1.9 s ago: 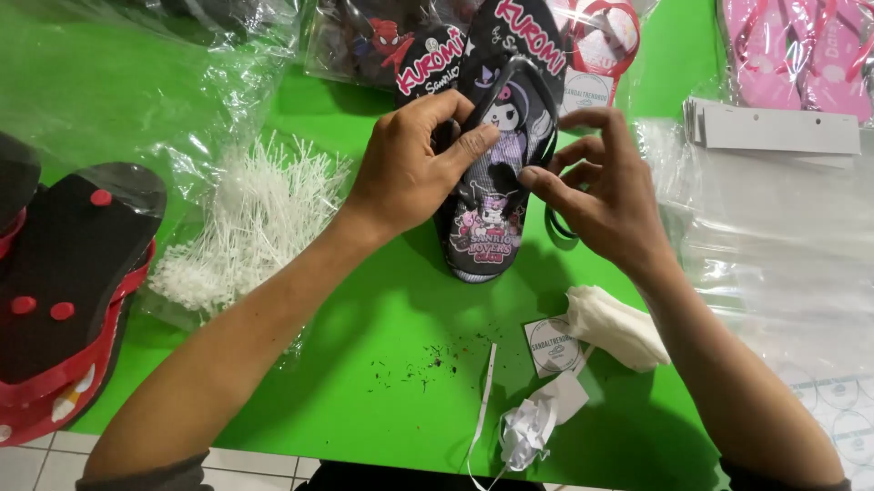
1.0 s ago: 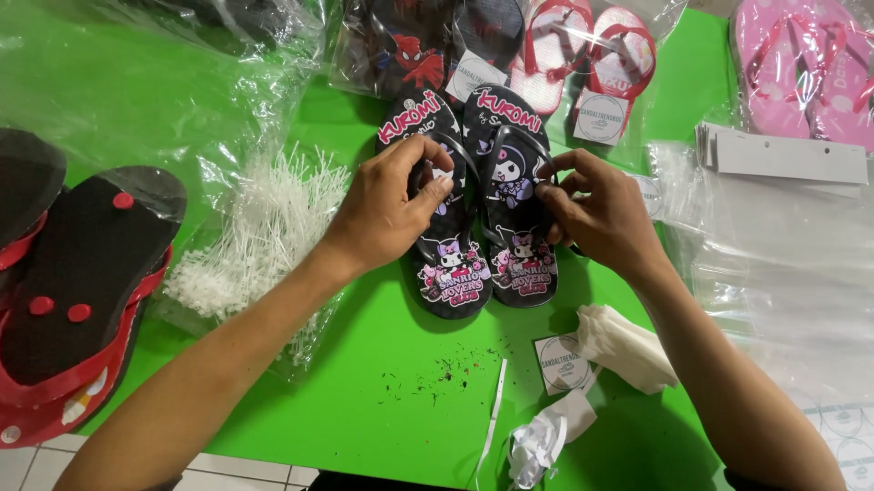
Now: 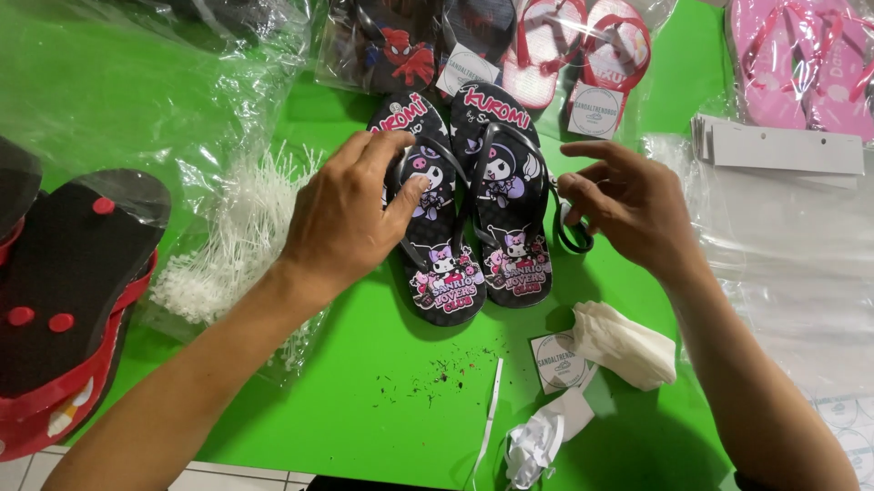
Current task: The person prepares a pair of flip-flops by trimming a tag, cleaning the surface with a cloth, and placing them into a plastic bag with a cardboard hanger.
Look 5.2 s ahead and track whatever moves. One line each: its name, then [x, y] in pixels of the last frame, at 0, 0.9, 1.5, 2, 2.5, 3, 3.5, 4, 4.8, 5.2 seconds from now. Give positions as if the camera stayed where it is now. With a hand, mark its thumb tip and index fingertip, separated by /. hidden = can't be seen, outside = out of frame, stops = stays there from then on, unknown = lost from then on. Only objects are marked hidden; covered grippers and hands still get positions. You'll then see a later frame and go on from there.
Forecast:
black Kuromi flip-flop: [430, 209] [415, 177] stops
white plastic loop tag fastener: hidden hidden hidden hidden hidden hidden [466, 183] [513, 245] [467, 318] [471, 324]
black-handled scissors: [572, 225] [572, 225] [572, 225] [572, 225] [572, 225] [572, 225] [572, 225] [572, 225] [580, 206] [602, 200]
left hand: [417, 183]/[412, 146] [343, 285]/[318, 198] [349, 260]/[300, 171] [343, 265]/[298, 177] [343, 260]/[297, 175] [338, 260]/[296, 176] [408, 240]/[399, 163] [493, 242]/[480, 210] [476, 253]/[478, 239] [469, 249]/[476, 241]
right hand: [565, 183]/[561, 151] [590, 282]/[583, 255] [559, 266]/[554, 251] [334, 97]/[319, 109] [317, 140]/[313, 135] [416, 40]/[401, 47] [529, 197]/[531, 190] [566, 293]/[556, 278] [583, 236]/[587, 184] [620, 230]/[603, 181]

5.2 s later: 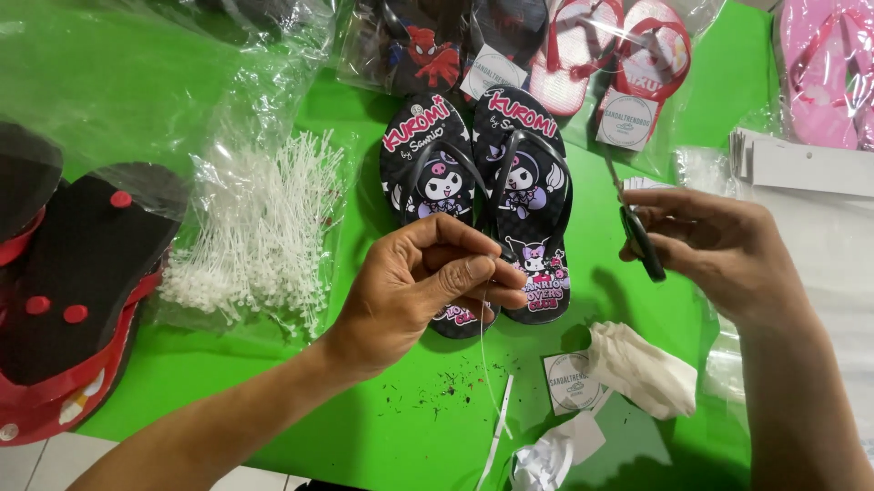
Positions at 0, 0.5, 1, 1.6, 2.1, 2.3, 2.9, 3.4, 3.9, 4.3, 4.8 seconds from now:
white plastic loop tag fastener: [483, 348] [496, 354] [481, 363] [499, 363] [493, 371] [487, 374] [475, 376] [451, 383] [414, 342] [485, 363] [490, 359]
black-handled scissors: [631, 222] [555, 293] [554, 294] [556, 300] [554, 302] [553, 306] [552, 309] [550, 313] [553, 317] [550, 314] [544, 313]
left hand: [485, 269]/[493, 260] [486, 272]/[495, 263] [489, 279]/[503, 273] [487, 278]/[498, 274] [489, 289]/[498, 284] [490, 290]/[498, 287] [493, 293]/[495, 292] [489, 291]/[492, 297] [488, 298]/[493, 303] [484, 287]/[492, 284] [490, 291]/[494, 281]
right hand: [647, 251]/[631, 198] [536, 322]/[566, 272] [563, 305]/[569, 271] [551, 309]/[567, 280] [549, 320]/[566, 284] [542, 322]/[563, 280] [542, 329]/[560, 285] [539, 332]/[562, 290] [540, 338]/[561, 298] [529, 346]/[561, 289] [536, 332]/[559, 290]

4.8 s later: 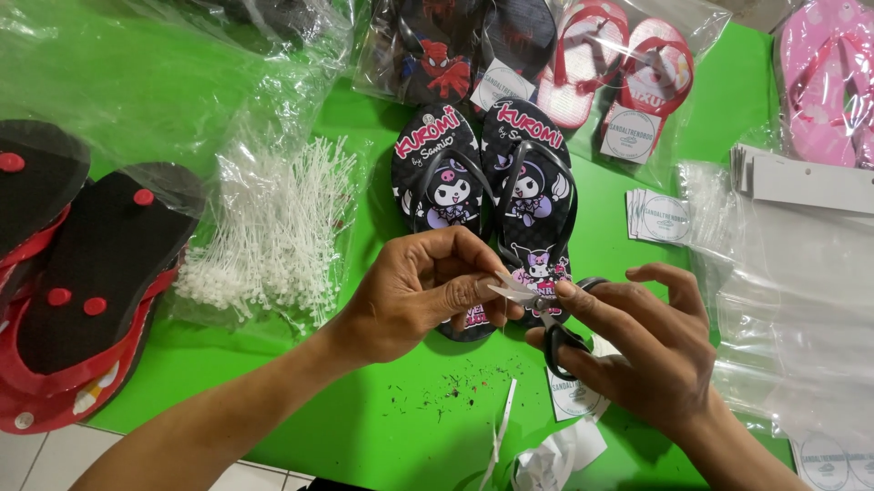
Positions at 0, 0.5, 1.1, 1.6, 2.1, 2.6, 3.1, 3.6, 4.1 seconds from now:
white plastic loop tag fastener: [496, 357] [485, 371] [452, 385] [502, 371] [508, 352] [513, 346] [508, 298] [498, 346] [486, 303]
black-handled scissors: [549, 315] [550, 314] [550, 326] [571, 311] [539, 286] [543, 280] [556, 289] [560, 317] [561, 322]
left hand: [497, 292]/[501, 283] [494, 286]/[497, 283] [491, 301]/[494, 307] [504, 296]/[502, 295] [501, 299]/[494, 295] [509, 302]/[517, 289] [503, 289]/[501, 288] [504, 296]/[508, 299] [504, 305]/[513, 301]
right hand: [540, 334]/[563, 293] [553, 327]/[564, 292] [543, 348]/[559, 306] [550, 353]/[570, 300] [508, 322]/[527, 270] [515, 324]/[524, 269] [515, 327]/[551, 277] [532, 333]/[549, 289] [544, 330]/[551, 288]

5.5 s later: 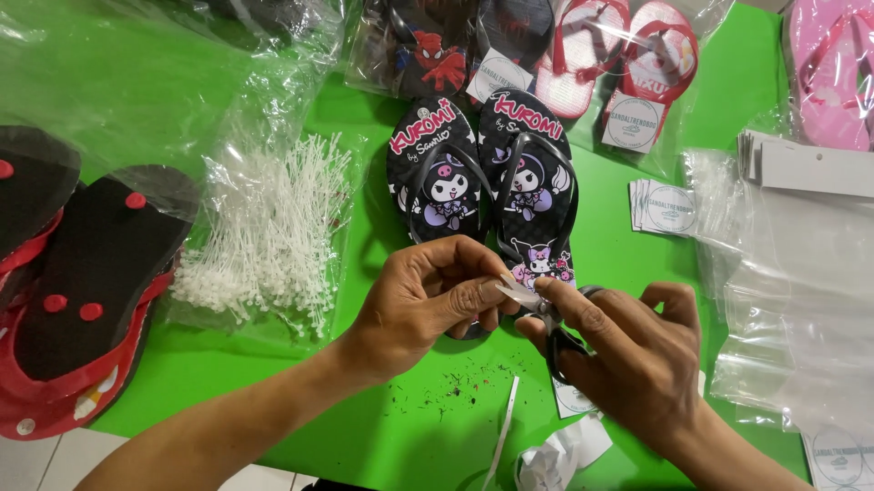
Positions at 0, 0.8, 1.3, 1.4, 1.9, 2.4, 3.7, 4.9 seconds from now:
black-handled scissors: [550, 315] [550, 311] [548, 314] [547, 315] [549, 313] [549, 318] [552, 315] [656, 264]
left hand: [501, 295]/[505, 283] [500, 290]/[499, 289] [502, 291]/[501, 287] [501, 291]/[501, 287] [502, 292]/[502, 288] [494, 298]/[496, 303] [496, 298]/[498, 303] [495, 289]/[497, 293]
right hand: [525, 322]/[546, 288] [534, 303]/[549, 274] [518, 317]/[541, 282] [515, 325]/[539, 281] [519, 310]/[546, 288] [522, 323]/[540, 291] [539, 308]/[553, 282] [484, 334]/[477, 326]

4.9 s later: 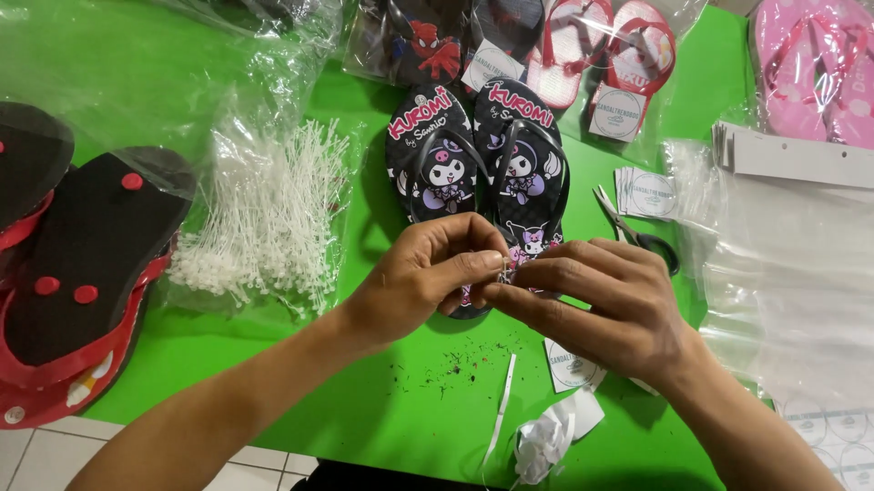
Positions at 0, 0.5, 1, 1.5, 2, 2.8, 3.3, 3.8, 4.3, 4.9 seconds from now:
white plastic loop tag fastener: [507, 269] [549, 181] [547, 192] [500, 196] [505, 183] [498, 179] [498, 178] [497, 182] stops
left hand: [499, 261]/[502, 266] [462, 213]/[459, 210] [456, 205]/[450, 177] [451, 197]/[450, 175] [460, 172]/[456, 170] [496, 180]/[496, 173] [494, 180]/[496, 178] [493, 182]/[496, 179] [481, 191]/[496, 174] [487, 192]/[496, 185]
right hand: [493, 302]/[487, 292] [598, 194]/[595, 185] [592, 195]/[597, 229] [530, 188]/[525, 199] [544, 184]/[543, 181] [509, 182]/[512, 174] [501, 181]/[508, 181] [504, 184]/[507, 183] [502, 189]/[503, 189] [498, 186]/[500, 187]

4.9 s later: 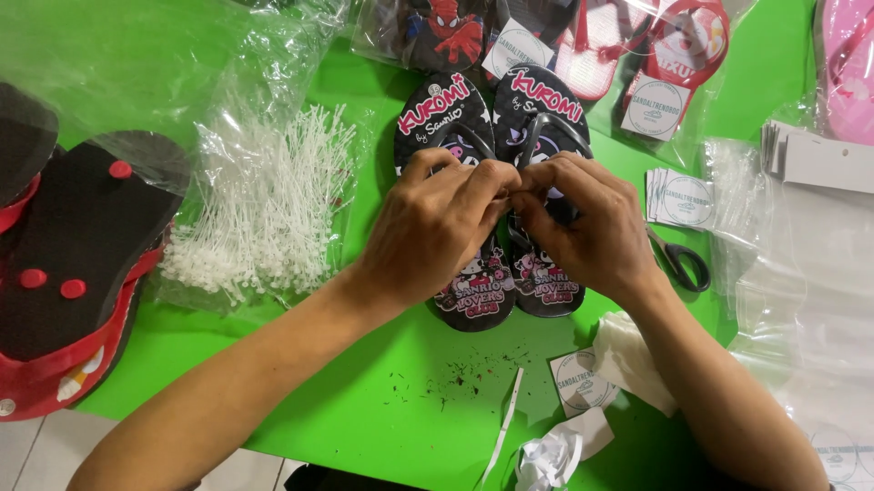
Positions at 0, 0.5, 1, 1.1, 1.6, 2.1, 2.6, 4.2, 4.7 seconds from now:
left hand: [501, 196]/[512, 191] [501, 194]/[503, 197] [501, 193]/[505, 197] [497, 194]/[501, 199] [496, 197]/[500, 205] [494, 197]/[497, 202] [484, 209]/[489, 197] [486, 342]/[528, 207] [474, 339]/[516, 217]
right hand: [514, 191]/[516, 192] [515, 186]/[519, 190] [514, 194]/[521, 190] [517, 192]/[523, 188] [507, 199]/[515, 199] [510, 199]/[514, 201] [768, 131]/[758, 112] [840, 175]/outside [671, 413]/[667, 315]

